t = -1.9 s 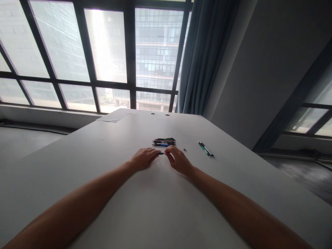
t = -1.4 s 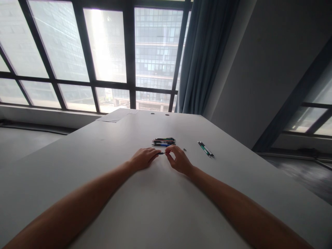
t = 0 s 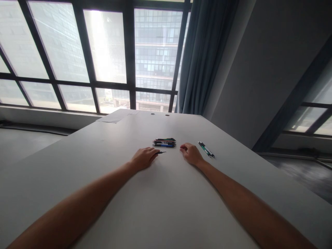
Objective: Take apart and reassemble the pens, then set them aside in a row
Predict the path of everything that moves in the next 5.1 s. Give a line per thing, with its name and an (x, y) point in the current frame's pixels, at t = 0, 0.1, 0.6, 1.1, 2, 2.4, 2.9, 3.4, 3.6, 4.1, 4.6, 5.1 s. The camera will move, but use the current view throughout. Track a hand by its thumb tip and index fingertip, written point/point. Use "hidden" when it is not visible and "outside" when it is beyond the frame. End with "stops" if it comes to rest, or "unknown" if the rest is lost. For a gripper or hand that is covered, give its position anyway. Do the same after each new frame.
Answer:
small metal pen tip: (182, 149) (175, 151) (167, 153) hidden hidden hidden hidden hidden hidden hidden hidden hidden
right hand: (181, 149)/(180, 149) (175, 151)/(174, 150) (166, 154)/(167, 154) (165, 156)/(163, 155) (165, 155)/(165, 157) (164, 157)/(166, 157) (165, 156)/(166, 159) (164, 158)/(165, 157) (164, 157)/(167, 159) (164, 157)/(167, 159) (170, 150)/(171, 153) (167, 155)/(158, 150)

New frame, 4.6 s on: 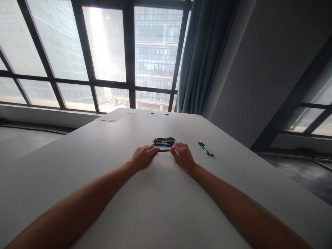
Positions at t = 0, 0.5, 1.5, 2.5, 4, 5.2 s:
black pen: (162, 151) (162, 153) (175, 153) (173, 149) (181, 141) (180, 149)
left hand: (158, 153)/(160, 150) (162, 157)/(162, 150) (158, 157)/(158, 158) (158, 153)/(160, 143) (156, 155)/(158, 155) (157, 155)/(157, 156)
right hand: (170, 149)/(170, 153) (166, 155)/(157, 150) (162, 163)/(167, 158) (169, 148)/(165, 151) (177, 139)/(174, 141) (171, 153)/(172, 155)

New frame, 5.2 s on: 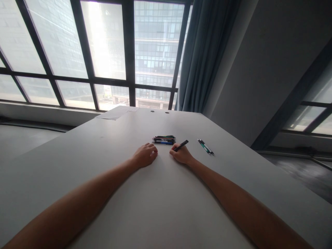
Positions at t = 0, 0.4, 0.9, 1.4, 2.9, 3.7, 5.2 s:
black pen: (180, 147) (180, 146) (174, 151) (173, 151) (214, 137) (212, 147) (213, 147)
left hand: (157, 153)/(157, 154) (157, 153)/(157, 154) (161, 156)/(163, 151) (165, 164)/(172, 158) (163, 158)/(166, 156) (162, 158)/(162, 159) (160, 142)/(162, 144)
right hand: (171, 151)/(172, 152) (171, 151)/(173, 152) (174, 145)/(175, 143) (171, 145)/(172, 144) (212, 138)/(211, 134) (210, 146)/(209, 143) (170, 149)/(169, 144)

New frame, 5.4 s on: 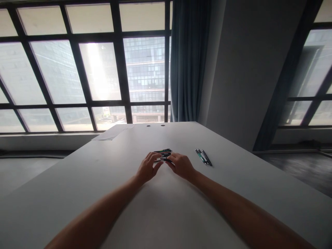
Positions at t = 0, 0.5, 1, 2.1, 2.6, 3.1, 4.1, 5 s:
blue pen: (164, 160) (162, 162) (159, 163) stops
left hand: (162, 162)/(163, 158) (163, 165)/(165, 160) (162, 166)/(162, 163) (162, 165)/(162, 164) (162, 167)/(159, 167) stops
right hand: (167, 162)/(167, 162) (165, 161)/(164, 162) (166, 160)/(169, 168) (165, 163)/(166, 165) (165, 163)/(168, 172) (166, 163)/(167, 168) (167, 164)/(167, 166) (168, 165)/(167, 163)

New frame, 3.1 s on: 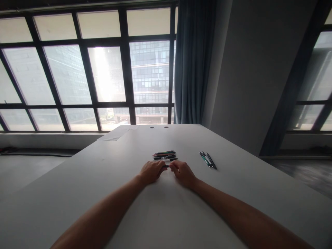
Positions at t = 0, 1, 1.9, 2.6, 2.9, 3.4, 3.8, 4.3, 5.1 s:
small metal pen tip: hidden hidden (171, 166) (181, 160) (184, 162) stops
right hand: (170, 165)/(170, 170) (170, 165)/(170, 167) (172, 166)/(171, 164) (181, 159)/(180, 158) (184, 162)/(183, 161) (186, 159)/(184, 158) (181, 158)/(180, 156) (172, 166)/(171, 166) (177, 163)/(177, 164)

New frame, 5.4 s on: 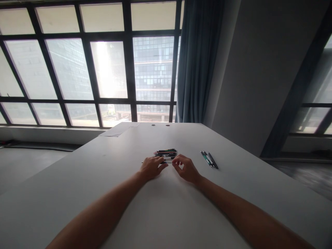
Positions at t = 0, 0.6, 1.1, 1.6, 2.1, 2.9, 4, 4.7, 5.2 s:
blue pen: (155, 163) (147, 162) stops
thin ink refill: (167, 163) hidden hidden hidden hidden (177, 154) (169, 164) stops
left hand: (167, 165)/(163, 164) (162, 164)/(161, 166) (162, 165)/(166, 163) (162, 164)/(166, 161) (163, 164)/(165, 163) (159, 159)/(159, 160) (161, 163)/(161, 163) (160, 158)/(164, 153) (150, 162)/(154, 155)
right hand: (173, 163)/(173, 165) (184, 153)/(184, 153) (183, 159)/(182, 159) (181, 161)/(180, 161) (179, 158)/(177, 157) (183, 155)/(182, 157) (177, 167)/(177, 168) (177, 163)/(177, 164) (177, 163)/(177, 165)

